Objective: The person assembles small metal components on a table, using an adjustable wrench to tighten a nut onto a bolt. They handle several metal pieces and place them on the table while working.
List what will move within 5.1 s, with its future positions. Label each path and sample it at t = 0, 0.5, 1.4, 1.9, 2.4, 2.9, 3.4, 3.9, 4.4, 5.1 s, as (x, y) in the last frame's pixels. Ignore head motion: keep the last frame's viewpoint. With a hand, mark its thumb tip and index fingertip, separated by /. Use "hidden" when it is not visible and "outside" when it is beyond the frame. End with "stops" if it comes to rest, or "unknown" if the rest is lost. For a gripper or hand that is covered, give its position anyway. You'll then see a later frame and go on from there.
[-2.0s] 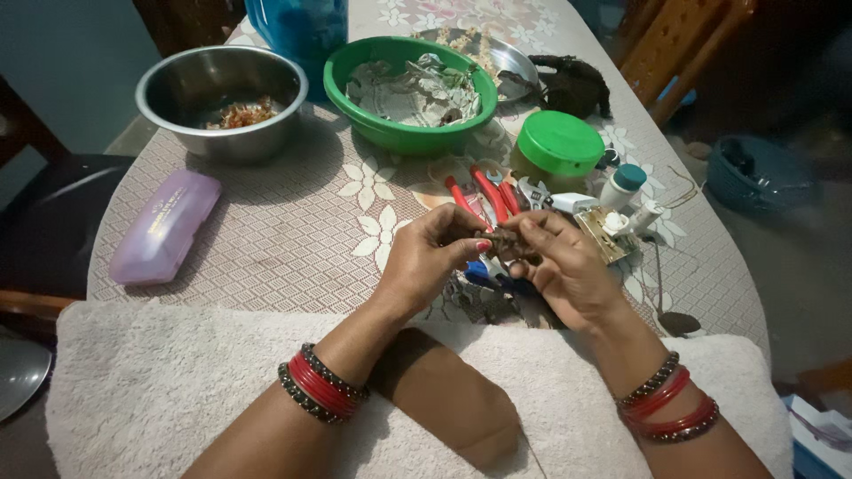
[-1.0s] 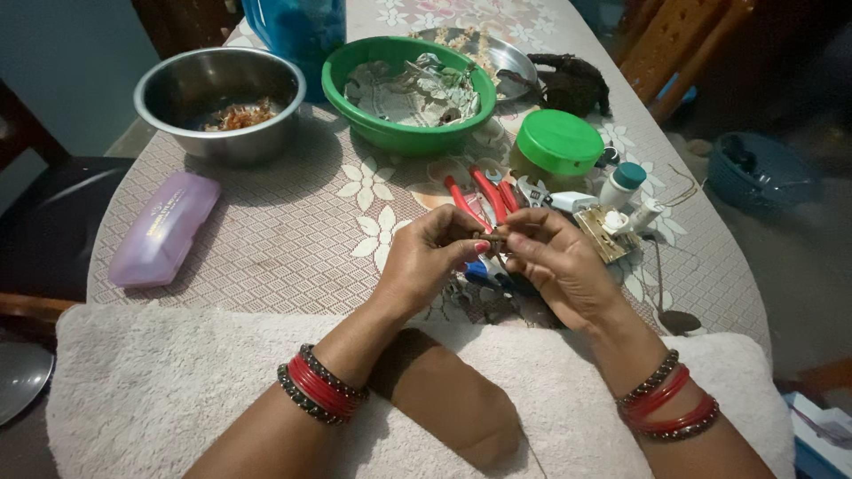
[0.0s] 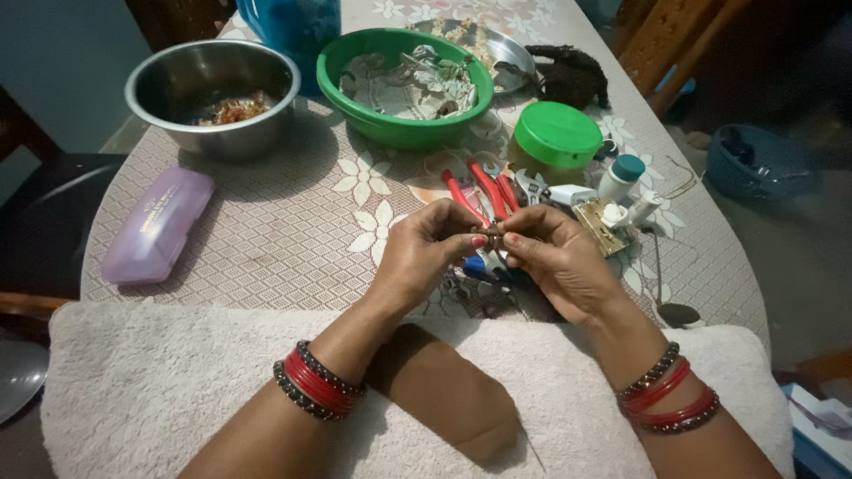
long steel bolt: (483, 233) (484, 231) (483, 229) (480, 234) (482, 227) (490, 232) (481, 232) (456, 217) (340, 223) (331, 226)
shiny hex nut: (495, 237) (494, 235) (494, 233) (492, 236) (496, 234) (502, 235) (497, 236) (497, 231) (446, 238) (377, 247)
left hand: (478, 240)/(478, 229) (479, 239)/(476, 230) (473, 232)/(473, 229) (472, 216)/(463, 262) (476, 222)/(476, 230) (480, 243)/(477, 234) (468, 227)/(462, 263) (438, 207)/(440, 250) (351, 211)/(352, 211) (319, 225)/(333, 217)
right hand: (513, 236)/(510, 224) (516, 233)/(510, 226) (513, 239)/(511, 225) (511, 244)/(509, 229) (516, 238)/(512, 224) (516, 237)/(512, 225) (514, 241)/(507, 229) (515, 238)/(507, 224) (433, 253)/(423, 239) (392, 257)/(380, 230)

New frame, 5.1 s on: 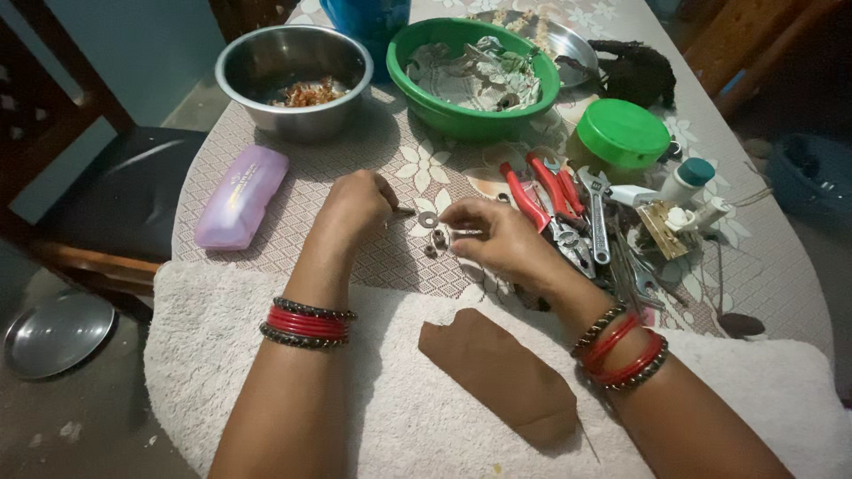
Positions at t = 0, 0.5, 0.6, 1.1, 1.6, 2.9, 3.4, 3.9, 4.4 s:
long steel bolt: (401, 213) (418, 222) (422, 224) (444, 235) stops
short dark bolt: hidden (565, 288) (565, 288) (551, 280) (578, 261) (411, 206) (420, 212) stops
left hand: (381, 211)/(393, 204) (457, 209)/(439, 213) (486, 221)/(461, 222) (556, 298)/(546, 275) (554, 251)/(557, 238) (399, 212)/(391, 204) (428, 184)/(406, 185) (481, 207)/(467, 205) (499, 224)/(487, 220)
right hand: (451, 248)/(441, 221) (594, 211)/(600, 223) (606, 228)/(603, 222) (570, 291)/(557, 270) (586, 281)/(583, 264) (671, 221)/(670, 214) (622, 286)/(652, 296) (617, 289)/(649, 290) (641, 265)/(662, 268)

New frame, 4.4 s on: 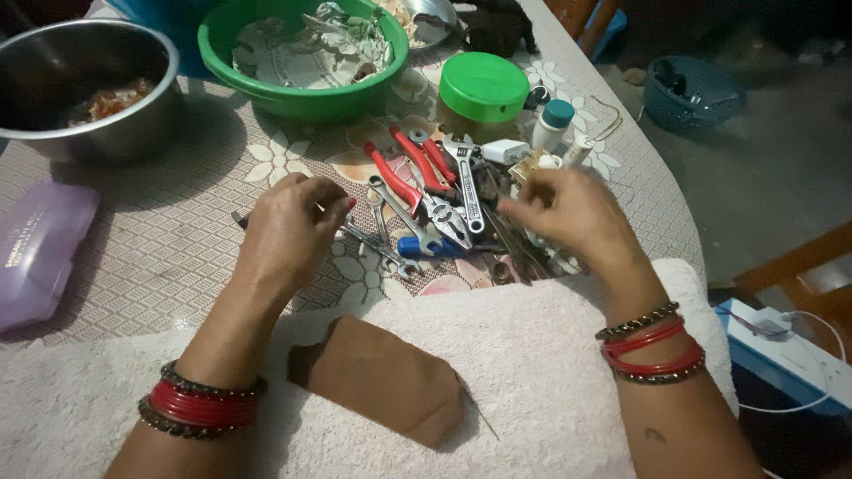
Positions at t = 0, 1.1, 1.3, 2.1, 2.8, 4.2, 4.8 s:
rusty bolt with nut: hidden (534, 141) (413, 206) (412, 208) (423, 220) (421, 226) (421, 219)
left hand: (351, 205)/(341, 202) (380, 210)/(374, 200) (407, 219)/(411, 204) (409, 224)/(410, 204) (399, 234)/(409, 215) (417, 239)/(401, 222) (426, 233)/(415, 241)
right hand: (507, 212)/(529, 210) (505, 149)/(526, 133) (428, 218)/(420, 199) (431, 213)/(422, 205) (434, 227)/(412, 241) (436, 233)/(417, 250) (428, 250)/(420, 279)

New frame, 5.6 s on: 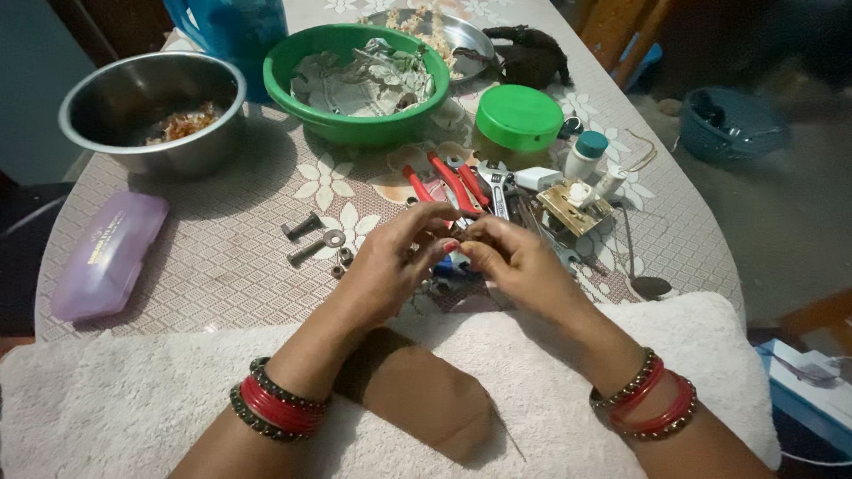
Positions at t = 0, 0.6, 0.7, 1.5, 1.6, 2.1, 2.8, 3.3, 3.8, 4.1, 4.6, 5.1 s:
rusty bolt with nut: (457, 232) (459, 221) (444, 206) (419, 194) (413, 189) (408, 192) (411, 198) (429, 201) (443, 216) (440, 217) (428, 203) (442, 205)
adjustable wrench: (498, 196) (498, 196) (498, 196) (502, 194) (490, 184) (398, 236) (413, 238) (424, 242) (442, 277) (442, 275) (449, 270) (452, 268)
left hand: (449, 241)/(452, 216) (441, 233)/(442, 217) (428, 219)/(427, 207) (405, 206)/(403, 195) (399, 202)/(397, 193) (400, 204)/(396, 193) (411, 211)/(404, 201) (424, 218)/(420, 204) (440, 228)/(437, 210) (441, 230)/(436, 211) (415, 213)/(411, 199) (421, 216)/(421, 199)
right hand: (468, 250)/(459, 246) (506, 223)/(506, 202) (529, 206)/(533, 200) (522, 209)/(526, 214) (524, 211)/(524, 211) (471, 243)/(476, 233) (463, 254)/(470, 243) (480, 230)/(457, 264) (489, 220)/(454, 272) (477, 245)/(457, 248) (489, 238)/(480, 251) (480, 234)/(467, 243)

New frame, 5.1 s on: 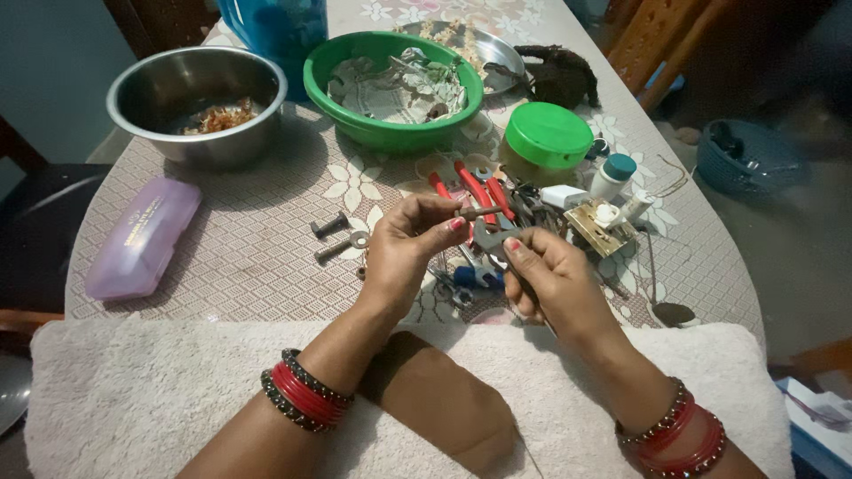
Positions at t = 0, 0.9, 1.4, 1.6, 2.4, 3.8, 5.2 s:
rusty bolt with nut: (477, 213) (478, 218) (475, 214) (472, 213) (476, 216) (478, 222) (490, 236)
left hand: (456, 222)/(456, 205) (457, 226)/(463, 209) (453, 224)/(459, 208) (453, 223)/(459, 206) (453, 224)/(461, 209) (458, 226)/(467, 215) (464, 236)/(476, 225)
right hand: (514, 244)/(499, 252) (508, 251)/(495, 274) (504, 251)/(497, 278) (507, 253)/(491, 270) (514, 261)/(507, 246) (507, 258)/(497, 251) (510, 260)/(491, 262)

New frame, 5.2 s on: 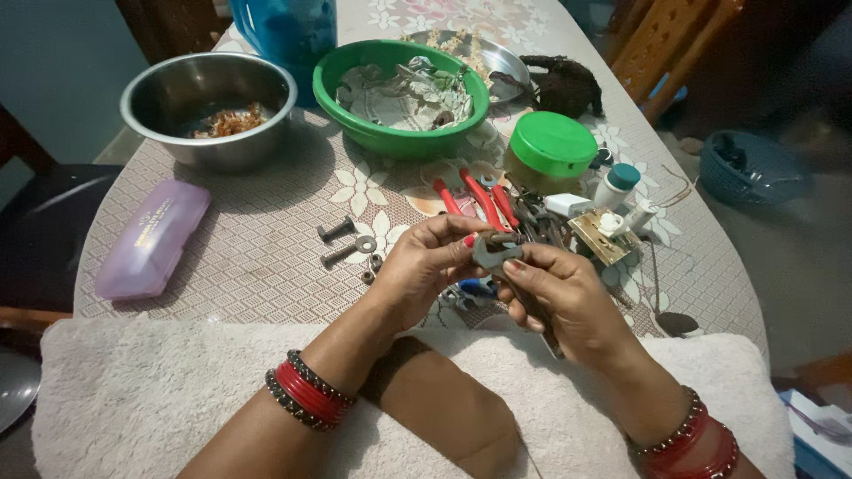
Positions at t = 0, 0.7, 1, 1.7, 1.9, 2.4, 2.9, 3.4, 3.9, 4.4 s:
rusty bolt with nut: (497, 239) (495, 237) (493, 235) (480, 222) (479, 221) (484, 222) (480, 219) stops
adjustable wrench: (520, 290) (521, 290) (517, 289) (522, 290) (522, 291) (531, 291) (522, 291) (537, 283) (531, 287) (533, 291)
left hand: (471, 239)/(484, 228) (472, 239)/(483, 228) (471, 238)/(482, 225) (461, 226)/(471, 219) (460, 224)/(469, 218) (462, 224)/(471, 217) (461, 223)/(472, 216) (457, 220)/(468, 215) stops
right hand: (516, 264)/(498, 266) (517, 265)/(495, 271) (511, 266)/(490, 274) (514, 262)/(498, 271) (518, 265)/(501, 262) (525, 253)/(512, 257) (519, 264)/(504, 253) (533, 243)/(522, 255) (529, 258)/(518, 252) (515, 262)/(510, 263)

